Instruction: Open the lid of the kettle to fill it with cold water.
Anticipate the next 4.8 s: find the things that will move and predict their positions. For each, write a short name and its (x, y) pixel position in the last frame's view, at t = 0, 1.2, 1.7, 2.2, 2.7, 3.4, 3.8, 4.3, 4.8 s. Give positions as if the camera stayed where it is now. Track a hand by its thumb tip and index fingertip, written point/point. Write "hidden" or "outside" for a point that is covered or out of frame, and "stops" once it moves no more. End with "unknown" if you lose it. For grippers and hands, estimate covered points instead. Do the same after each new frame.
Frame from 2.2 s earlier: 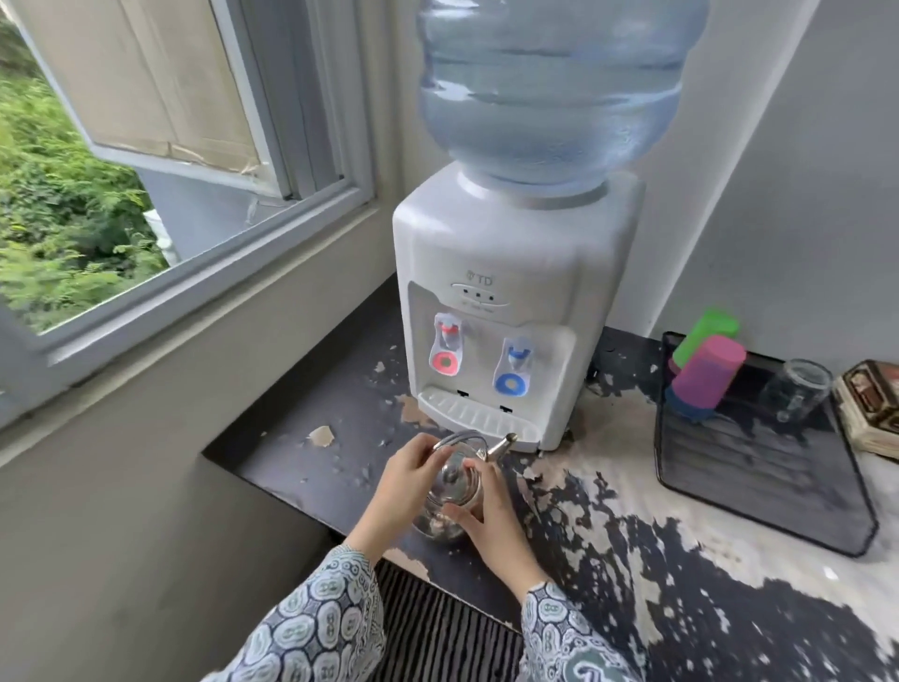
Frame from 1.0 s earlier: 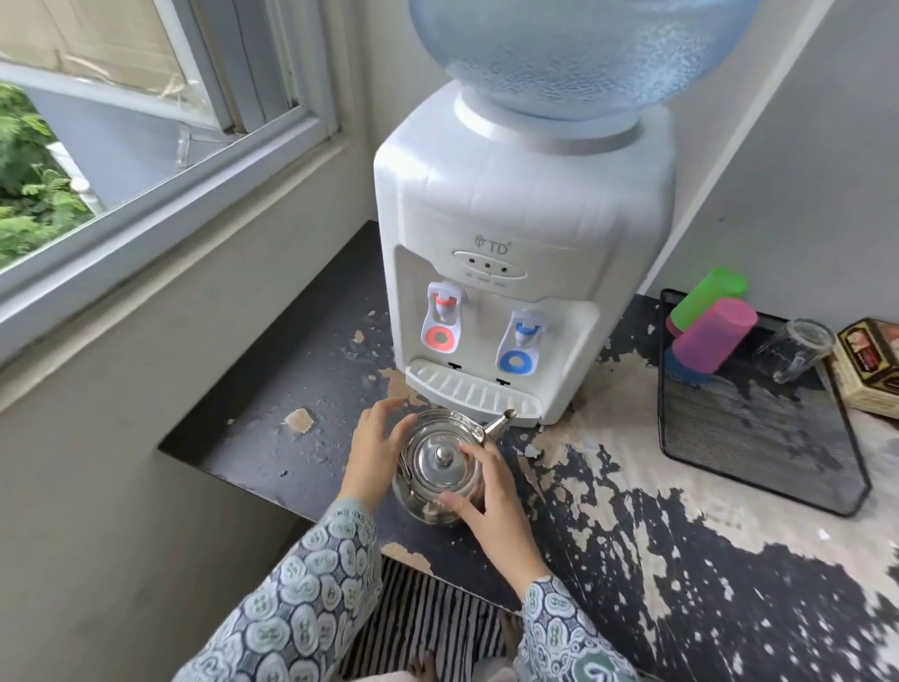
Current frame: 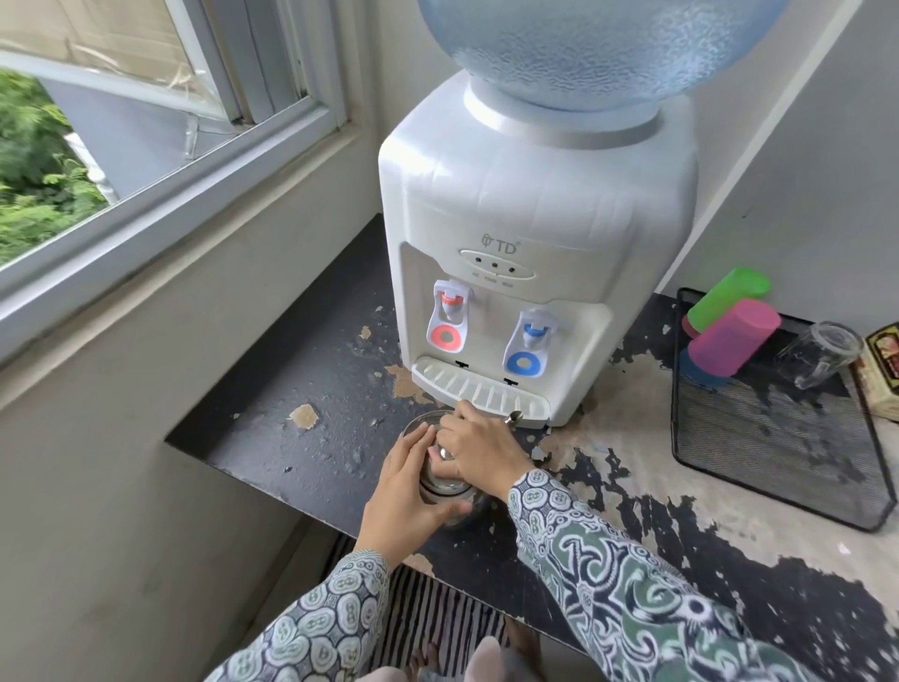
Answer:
shiny steel kettle: (441, 472) (445, 470) (471, 468) (488, 432) (511, 396) (515, 407) (523, 405) stops
round steel kettle lid with knob: (445, 461) (551, 504) stops
left hand: (473, 503)/(437, 423) (473, 489)/(419, 433) (487, 494)/(439, 421) (511, 483)/(456, 392) (537, 410)/(478, 353) (544, 418)/(491, 365) (546, 416)/(492, 363) (554, 416)/(504, 361) (554, 414)/(500, 359)
right hand: (435, 454)/(455, 461) (544, 509)/(559, 494) (490, 479)/(506, 447) (541, 433)/(536, 430) (543, 398)/(544, 385) (532, 378)/(536, 393) (574, 350)/(553, 380) (552, 405)/(560, 383) (541, 407)/(559, 392)

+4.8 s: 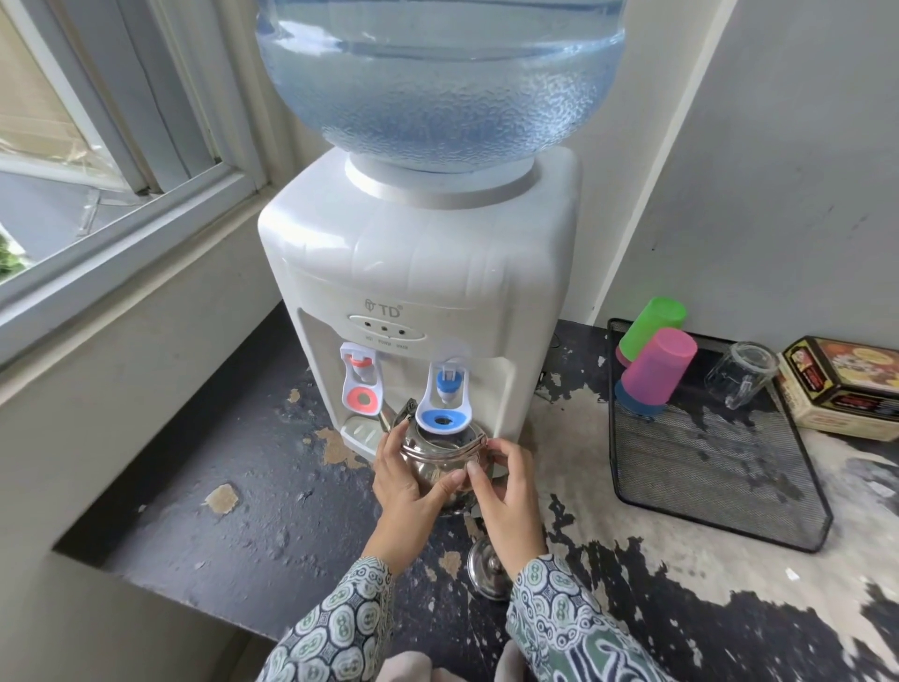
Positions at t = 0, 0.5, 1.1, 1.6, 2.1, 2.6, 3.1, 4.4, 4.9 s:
right hand: (463, 466)/(482, 446) (469, 467)/(483, 446) (469, 468)/(482, 446) (470, 467)/(483, 446) (469, 468)/(483, 446) (470, 468)/(482, 448) (489, 412)/(475, 429) (462, 406)/(460, 434) (458, 416)/(460, 434)

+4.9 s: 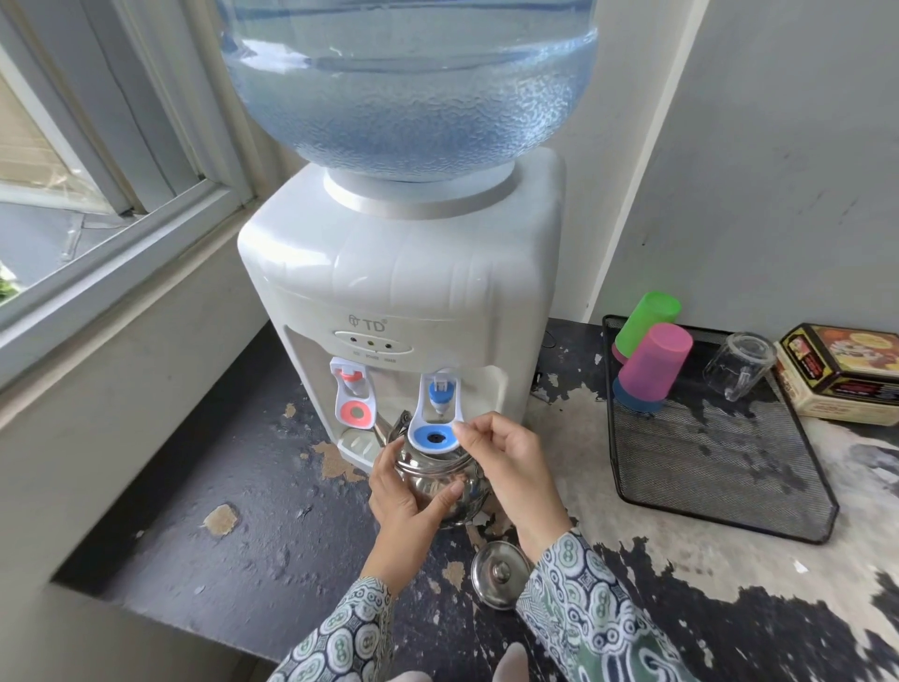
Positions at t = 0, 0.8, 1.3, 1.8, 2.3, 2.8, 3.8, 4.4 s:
shiny steel kettle: (440, 475) (435, 474) (415, 524) (411, 535) stops
round steel kettle lid with knob: (501, 575) (501, 575) (501, 575) (501, 575) (492, 585) (394, 530) (393, 549) (401, 546)
left hand: (469, 488)/(404, 436) (466, 514)/(408, 453) (448, 583)/(381, 500) (439, 599)/(374, 510) (439, 597)/(373, 511) (436, 597)/(370, 513) (423, 590)/(385, 524) (404, 577)/(379, 486)
right hand: (451, 427)/(454, 445) (453, 456)/(497, 449) (432, 534)/(459, 499) (432, 546)/(455, 516) (494, 588)/(496, 560) (410, 520)/(416, 495) (401, 529)/(401, 506) (393, 563)/(403, 512)

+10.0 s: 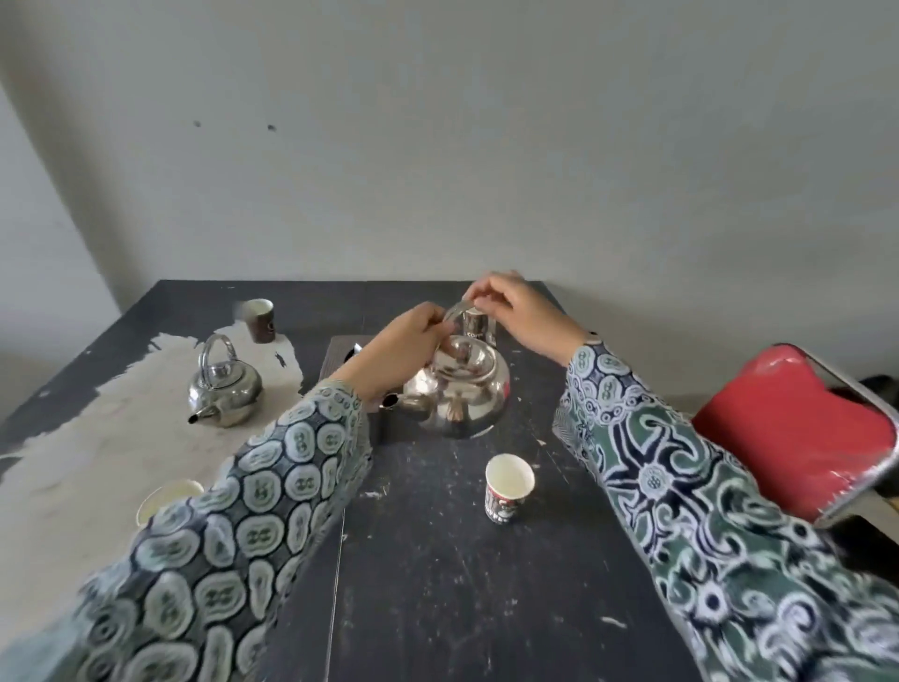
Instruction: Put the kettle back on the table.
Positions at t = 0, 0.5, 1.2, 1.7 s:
shiny steel kettle: (458, 387) (492, 356) (497, 381) (497, 369)
round steel kettle lid with knob: (462, 359) (497, 341) (501, 368) (500, 357)
left hand: (453, 317)/(456, 332) (484, 324)/(487, 326) (497, 364)/(499, 361) (495, 352)/(495, 353)
right hand: (478, 296)/(474, 292) (495, 386)/(496, 347) (510, 405)/(504, 374) (512, 395)/(506, 364)

